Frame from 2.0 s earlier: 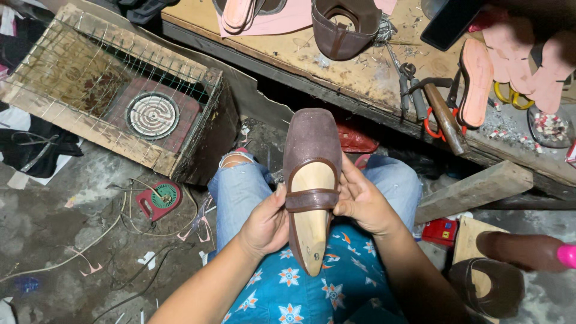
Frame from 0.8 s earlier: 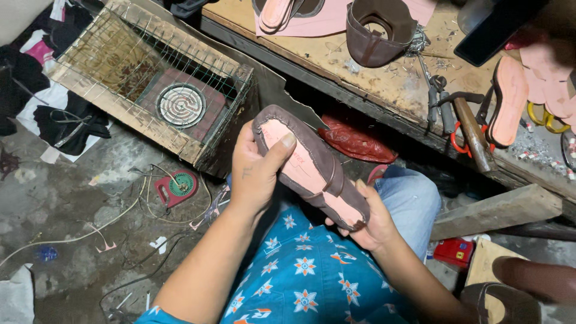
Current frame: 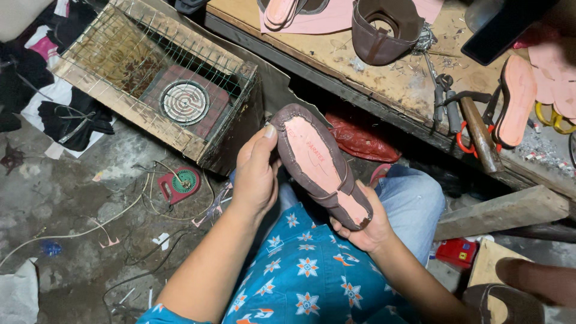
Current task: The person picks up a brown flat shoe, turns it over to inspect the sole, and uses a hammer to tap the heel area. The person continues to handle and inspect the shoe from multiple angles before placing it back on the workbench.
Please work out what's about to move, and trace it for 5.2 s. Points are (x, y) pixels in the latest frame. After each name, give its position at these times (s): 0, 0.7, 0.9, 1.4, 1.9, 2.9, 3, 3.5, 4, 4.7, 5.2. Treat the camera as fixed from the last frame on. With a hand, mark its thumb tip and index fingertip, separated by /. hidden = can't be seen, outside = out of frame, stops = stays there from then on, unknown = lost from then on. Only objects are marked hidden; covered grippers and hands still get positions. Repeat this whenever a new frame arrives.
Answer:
brown strap flat shoe on a wooden last: (320, 167) (321, 155) (322, 151) (325, 152) (329, 152) (329, 152) (330, 153) (325, 155) (322, 158) stops
left hand: (268, 130)/(292, 125) (288, 123)/(327, 121) (289, 120)/(326, 119) (283, 145)/(316, 154) (275, 157)/(292, 154) (275, 159)/(290, 155) (275, 159)/(290, 156) stops
right hand: (360, 181)/(335, 192) (344, 189)/(312, 194) (349, 194)/(312, 191) (343, 205)/(315, 195) (345, 201)/(317, 197) (346, 200)/(318, 195) (345, 201)/(318, 195) (339, 211)/(317, 187) (338, 215)/(316, 188) stops

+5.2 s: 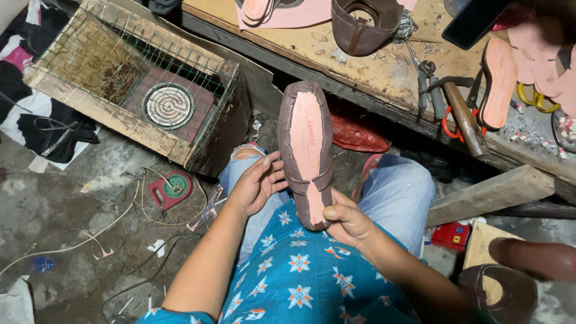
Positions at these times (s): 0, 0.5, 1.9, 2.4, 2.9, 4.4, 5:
brown strap flat shoe on a wooden last: (307, 155) (304, 153) (313, 147) (310, 147) (277, 162) (296, 180) (300, 182)
left hand: (267, 158)/(283, 152) (267, 158)/(282, 152) (268, 160)/(281, 153) (265, 156)/(272, 146) (234, 143)/(296, 141) (261, 161)/(317, 171) (270, 166)/(320, 178)
right hand: (327, 209)/(303, 182) (326, 210)/(303, 182) (331, 202)/(304, 185) (321, 205)/(309, 175) (329, 205)/(325, 180) (335, 188)/(329, 177) (336, 188)/(330, 178)

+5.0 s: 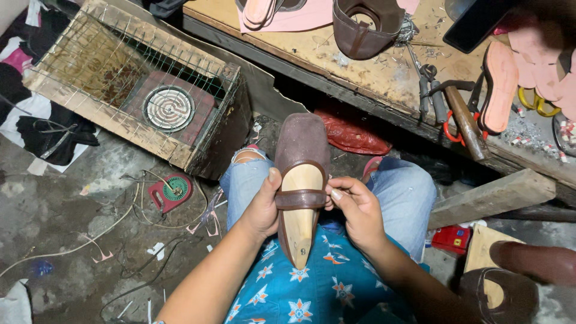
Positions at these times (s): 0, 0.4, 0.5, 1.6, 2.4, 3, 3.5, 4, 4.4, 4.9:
brown strap flat shoe on a wooden last: (301, 187) (303, 189) (303, 189) (296, 186) (297, 185) (297, 185) (328, 190) (341, 158) (324, 162) (319, 160)
left hand: (270, 171)/(321, 183) (271, 172)/(321, 180) (269, 173)/(321, 182) (263, 166)/(315, 179) (264, 173)/(312, 176) (264, 172)/(311, 176) (311, 165)/(346, 180) (271, 148)/(297, 149) (267, 146)/(287, 150) (262, 147)/(284, 147)
right hand: (337, 193)/(330, 183) (340, 191)/(333, 182) (340, 191)/(333, 182) (333, 197)/(326, 186) (326, 203)/(326, 183) (330, 198)/(325, 185) (370, 147)/(359, 129) (397, 146)/(387, 138) (369, 151)/(366, 140) (358, 150)/(356, 138)

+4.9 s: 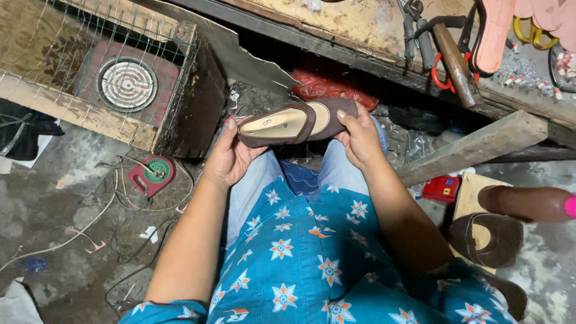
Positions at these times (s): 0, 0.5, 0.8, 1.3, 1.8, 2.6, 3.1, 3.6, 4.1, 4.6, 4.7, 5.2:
right hand: (339, 108)/(337, 95) (350, 101)/(338, 93) (344, 103)/(336, 94) (355, 100)/(338, 93) (354, 101)/(339, 94) (358, 99)/(340, 92) (357, 100)/(340, 91) (368, 96)/(341, 90) (362, 97)/(340, 90) stops

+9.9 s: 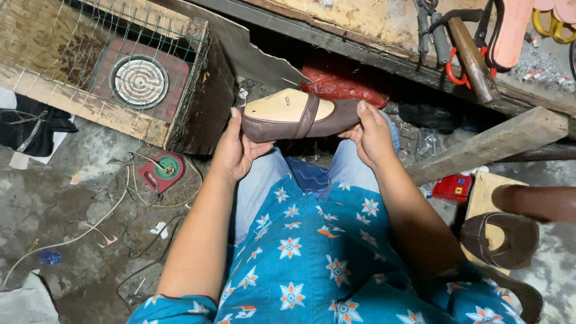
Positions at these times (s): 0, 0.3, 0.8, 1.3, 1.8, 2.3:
brown strap flat shoe on a wooden last: (301, 117) (300, 116) (300, 116) (308, 118) (289, 117) (281, 92)
left hand: (234, 104)/(265, 108) (232, 104)/(265, 109) (234, 105)/(265, 109) (249, 116)/(268, 120) (272, 131)/(298, 123) (281, 109)/(286, 87)
right hand: (362, 96)/(345, 96) (367, 94)/(345, 101) (366, 93)/(346, 101) (358, 76)/(348, 67) (323, 74)/(314, 60) (302, 153)/(310, 106)

